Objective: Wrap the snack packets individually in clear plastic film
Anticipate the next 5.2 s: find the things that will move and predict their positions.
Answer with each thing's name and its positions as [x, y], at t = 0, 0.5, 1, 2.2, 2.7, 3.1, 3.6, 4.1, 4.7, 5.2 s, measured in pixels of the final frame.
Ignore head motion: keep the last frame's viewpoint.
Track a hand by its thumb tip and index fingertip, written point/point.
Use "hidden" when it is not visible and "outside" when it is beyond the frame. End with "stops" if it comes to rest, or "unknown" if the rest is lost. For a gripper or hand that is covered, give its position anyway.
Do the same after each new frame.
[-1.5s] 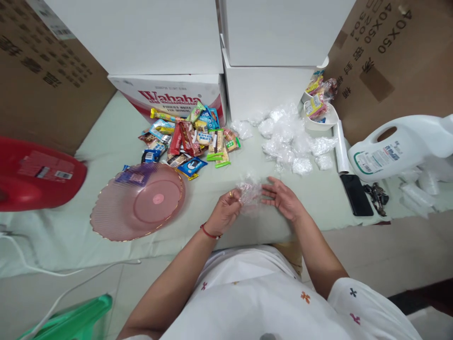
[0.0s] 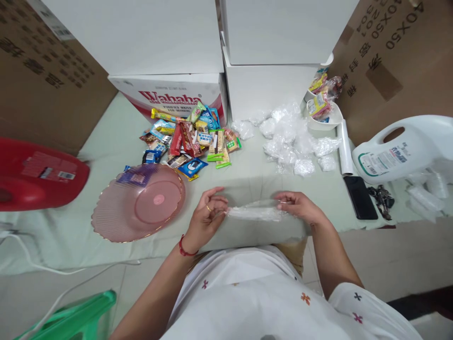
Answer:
clear plastic film sheet: [255, 212] [272, 194] [265, 199] [270, 202] [270, 201] [255, 207] [251, 206] [259, 201] [253, 209] [253, 209]
left hand: [230, 213]/[228, 210] [244, 203]/[241, 193] [258, 200]/[250, 201] [222, 197]/[222, 195] [235, 202]/[235, 206] [255, 200]/[248, 205] [210, 197]/[213, 204] [239, 197]/[240, 186] [231, 201]/[226, 186] [231, 202]/[227, 188]
right hand: [280, 203]/[279, 199] [293, 188]/[288, 190] [287, 194]/[274, 184] [309, 187]/[301, 185] [299, 206]/[286, 203] [270, 220]/[260, 207] [278, 175]/[277, 180] [281, 178]/[280, 184] [210, 153]/[225, 138] [210, 156]/[225, 136]

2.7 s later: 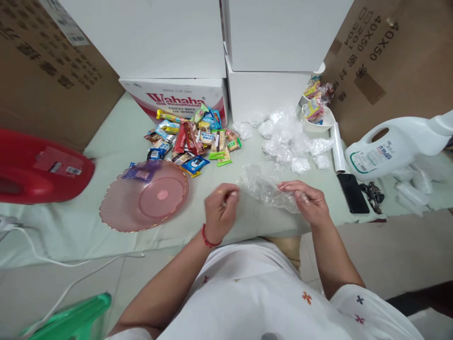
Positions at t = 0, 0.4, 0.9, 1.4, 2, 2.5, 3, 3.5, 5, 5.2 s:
clear plastic film sheet: [269, 191] [254, 199] [251, 200] [258, 196] [252, 204] stops
green-edged wafer packets: [220, 147] [220, 147] [220, 147] [220, 147] [218, 144] [217, 144] [223, 147] [244, 169] [252, 198] [253, 195]
left hand: [237, 191]/[237, 196] [255, 192]/[248, 198] [213, 190]/[215, 198] [239, 191]/[240, 182] [232, 196]/[227, 183] [231, 197]/[227, 184] [231, 197]/[228, 185] stops
right hand: [295, 194]/[284, 192] [269, 209]/[259, 197] [276, 171]/[275, 176] [279, 175]/[278, 180] [212, 151]/[226, 138] [212, 154]/[226, 136] [229, 160]/[230, 142] [254, 180]/[241, 159] [260, 202]/[248, 189] [260, 199]/[247, 187]

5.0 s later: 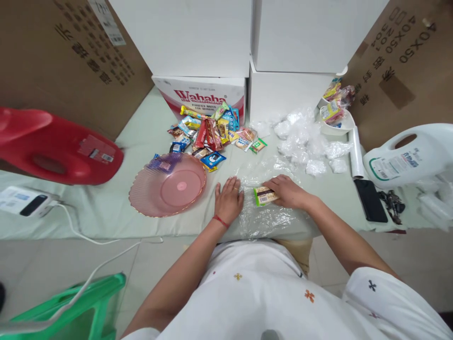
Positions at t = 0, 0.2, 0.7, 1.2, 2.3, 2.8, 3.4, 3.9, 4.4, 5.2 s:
clear plastic film sheet: [268, 203] [268, 203] [268, 203] [268, 203] [264, 194] [253, 180] [258, 179] [263, 184] [266, 186] [268, 181]
green-edged wafer packets: [266, 195] [268, 193] [275, 181] [260, 191] [266, 187] [266, 187] [271, 182] [265, 185] [265, 187] [264, 182]
left hand: [241, 192]/[241, 181] [242, 192]/[241, 180] [240, 191]/[239, 178] [238, 191]/[236, 178] [240, 224]/[243, 225] [228, 187]/[231, 183] [262, 191]/[271, 186] [260, 194]/[270, 190] [250, 175]/[243, 174] [254, 184]/[249, 179]
right hand: [274, 200]/[262, 187] [275, 197]/[262, 185] [281, 190]/[270, 174] [270, 195]/[257, 183] [300, 205]/[296, 205] [281, 168]/[282, 172] [256, 168]/[254, 161] [272, 189]/[263, 186] [273, 194]/[259, 191] [267, 196]/[255, 194]

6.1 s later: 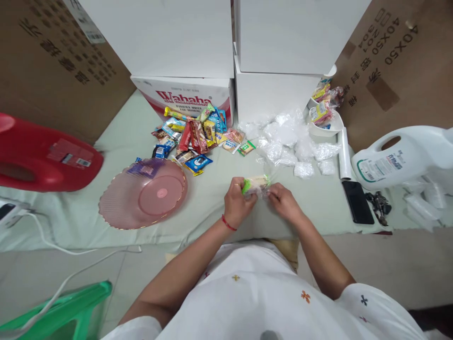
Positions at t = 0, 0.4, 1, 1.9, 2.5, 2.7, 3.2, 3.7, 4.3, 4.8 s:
clear plastic film sheet: [258, 188] [262, 187] [267, 185] [334, 113] [334, 117] stops
green-edged wafer packets: [256, 185] [262, 187] [267, 185] [334, 113] [334, 117] stops
clear plastic film sheet: [275, 153] [275, 153] [275, 153] [275, 153] [279, 152] [275, 165] [250, 187] [252, 199] [263, 210] [259, 196]
left hand: [252, 192]/[246, 188] [259, 198]/[263, 201] [258, 213]/[267, 212] [216, 216]/[223, 210] [214, 215]/[219, 212] [238, 203]/[236, 198] [246, 191]/[246, 194] [232, 196]/[227, 201] [230, 197]/[239, 195] [231, 186]/[234, 197]
right hand: [269, 193]/[269, 199] [275, 183]/[258, 190] [269, 194]/[265, 192] [336, 109]/[335, 118] [282, 149]/[286, 155] [278, 160]/[280, 166] [273, 190]/[269, 186] [280, 181]/[280, 188] [286, 179]/[288, 188] [305, 170]/[297, 179]

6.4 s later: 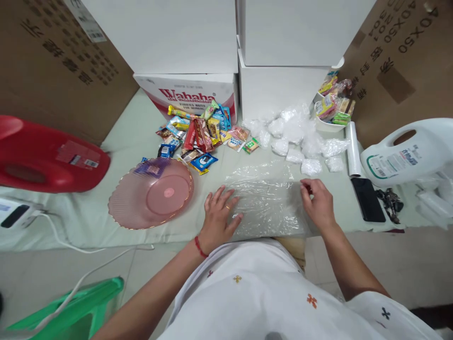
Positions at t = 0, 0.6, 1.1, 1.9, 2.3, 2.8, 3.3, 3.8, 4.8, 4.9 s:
clear plastic film sheet: [268, 200] [265, 201] [259, 205] stops
small green snack packet: [251, 145] [251, 145] [245, 147] [226, 139] [246, 152] [254, 189] stops
white and blue snack packet: hidden hidden hidden hidden hidden hidden hidden [181, 137] [173, 122] [212, 133]
long red snack packets: [197, 134] [197, 134] [197, 134] [197, 134] [197, 134] [197, 134] [193, 126] [209, 127] [217, 132] [218, 133]
left hand: [240, 218]/[240, 200] [231, 179]/[230, 170] [232, 194]/[235, 181] stops
right hand: [301, 186]/[300, 181] [279, 246]/[268, 230] [254, 151]/[242, 143] [227, 150]/[234, 141] [246, 163]/[244, 151] [260, 197]/[254, 185] [187, 156]/[174, 147] [213, 136]/[209, 138] [169, 129]/[175, 120] [209, 143]/[205, 129]

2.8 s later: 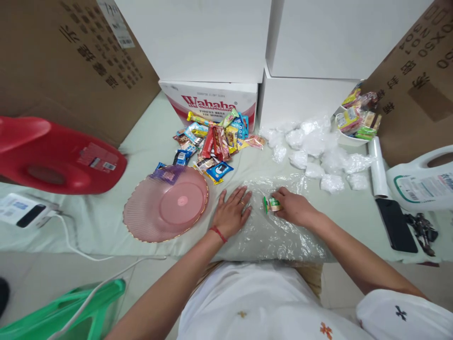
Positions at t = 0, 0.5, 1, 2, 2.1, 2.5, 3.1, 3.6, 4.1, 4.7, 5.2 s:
small green snack packet: [273, 204] [273, 204] [273, 204] [273, 204] [273, 204] [273, 204] hidden hidden [275, 211] [281, 209] [286, 207]
white and blue snack packet: hidden hidden [202, 145] [198, 131] [236, 144] [274, 204] [278, 203] [278, 203] [276, 209] [278, 206] [283, 207]
long red snack packets: [214, 142] [214, 134] [229, 135] [237, 141] stops
left hand: [250, 208]/[252, 194] [249, 208]/[251, 193] [249, 208]/[252, 193] [249, 208]/[251, 193] [249, 208]/[252, 193] [249, 208]/[253, 193] [239, 211]/[246, 203] [253, 187]/[257, 185] [254, 218]/[261, 218] [277, 218]/[283, 213] [268, 211]/[283, 216]
right hand: [279, 213]/[272, 199] [207, 165]/[195, 155] [234, 146]/[229, 147] [195, 138]/[200, 128] [232, 154]/[229, 139] [279, 212]/[268, 197] [333, 227]/[324, 223] [285, 184]/[281, 184] [298, 223]/[282, 215] [297, 254]/[291, 232] [305, 215]/[296, 215]

